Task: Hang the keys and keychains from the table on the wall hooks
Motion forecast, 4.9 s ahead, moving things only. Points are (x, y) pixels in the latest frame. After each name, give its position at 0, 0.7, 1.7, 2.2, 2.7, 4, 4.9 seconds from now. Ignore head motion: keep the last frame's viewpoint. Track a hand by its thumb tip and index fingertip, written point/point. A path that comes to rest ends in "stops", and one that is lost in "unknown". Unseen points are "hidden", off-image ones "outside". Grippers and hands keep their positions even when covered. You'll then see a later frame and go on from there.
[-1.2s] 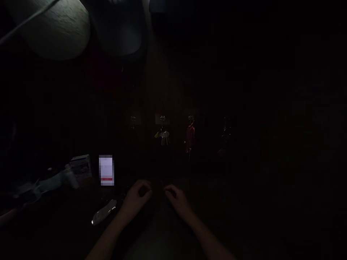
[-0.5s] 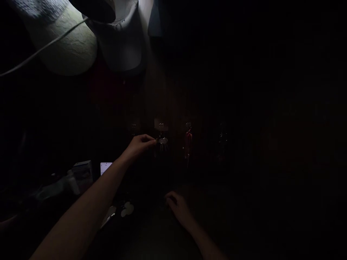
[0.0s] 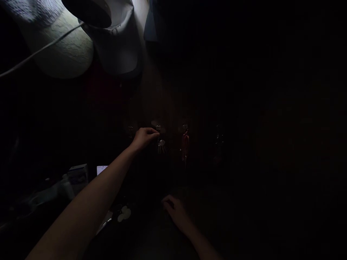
black key fob on a ring: hidden hidden hidden (125, 203) (127, 203) (152, 209) (150, 207)
left hand: (160, 134)/(160, 136) (154, 144)/(155, 143) (119, 189)/(123, 187) (121, 200)/(125, 197) (127, 195)/(129, 196) (151, 221)/(154, 204) (150, 213)/(148, 204)
right hand: (165, 202)/(161, 205) (164, 202)/(161, 206) (162, 204)/(160, 206) (161, 205)/(160, 207) (161, 205)/(159, 208) (154, 210)/(150, 200) (153, 213)/(151, 204)

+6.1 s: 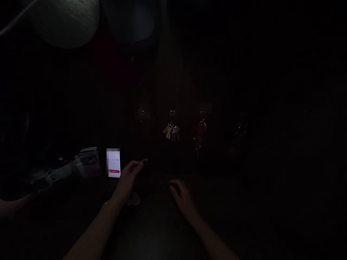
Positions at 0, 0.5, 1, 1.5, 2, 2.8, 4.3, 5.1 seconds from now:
black key fob on a ring: (145, 165) (141, 130) stops
dark keychain with metal clasp: hidden hidden hidden hidden hidden (110, 192) (162, 198) (168, 195)
left hand: (144, 162)/(144, 167) (142, 125)/(138, 122) (145, 125)/(141, 120) (139, 140)/(136, 133) (128, 170)/(129, 166) (113, 192)/(115, 190) (161, 190)/(163, 193) (167, 190)/(172, 188)
right hand: (172, 186)/(169, 184) (172, 188)/(168, 186) (171, 190)/(167, 191) (170, 191)/(167, 191) (170, 191)/(166, 192) (169, 193)/(165, 194) (171, 193)/(165, 188) (173, 185)/(171, 190)

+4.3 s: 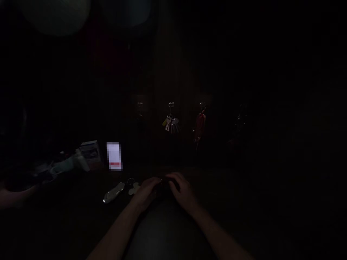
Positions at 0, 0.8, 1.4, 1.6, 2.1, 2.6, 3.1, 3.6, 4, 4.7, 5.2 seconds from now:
dark keychain with metal clasp: (162, 188) (168, 184) (167, 193) (161, 185) (141, 153) (142, 128) (142, 130) (141, 125) stops
white fob keychain with Mickey charm: (120, 191) (120, 191) (120, 191) (120, 191) (120, 191) (120, 191) (120, 191) (120, 191) (120, 191) (120, 191) (130, 188)
left hand: (161, 181)/(163, 183) (167, 180)/(172, 178) (169, 182)/(169, 191) (162, 176)/(162, 182) (142, 144)/(142, 145) (141, 119)/(143, 122) (141, 122)/(140, 127) (139, 137)/(136, 136) (138, 149)/(134, 147) (127, 169)/(126, 167) (128, 181)/(128, 177)
right hand: (170, 182)/(164, 178) (172, 176)/(170, 180) (172, 175)/(173, 181) (177, 172)/(176, 176) (175, 175)/(174, 181) stops

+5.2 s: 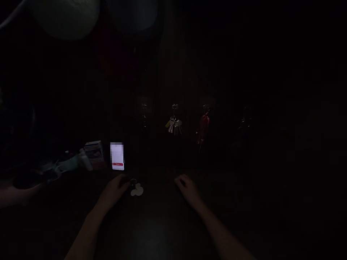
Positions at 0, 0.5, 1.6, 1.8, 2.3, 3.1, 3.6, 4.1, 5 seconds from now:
white fob keychain with Mickey charm: (133, 188) (149, 193) (172, 185) (173, 186) (168, 193) (170, 194) (172, 192) (160, 173) (146, 130)
left hand: (130, 182)/(131, 178) (147, 190)/(150, 182) (164, 176)/(173, 176) (168, 179)/(174, 180) (167, 180)/(172, 183) (169, 181)/(167, 188) (170, 184)/(172, 185) (155, 166)/(157, 166) (140, 117)/(141, 118)
right hand: (176, 178)/(176, 185) (175, 179)/(174, 185) (176, 176)/(178, 177) (177, 175)/(178, 176) (178, 173)/(179, 175) (174, 177)/(175, 177) (175, 179)/(176, 179) (176, 176)/(175, 177) (172, 179)/(170, 182)

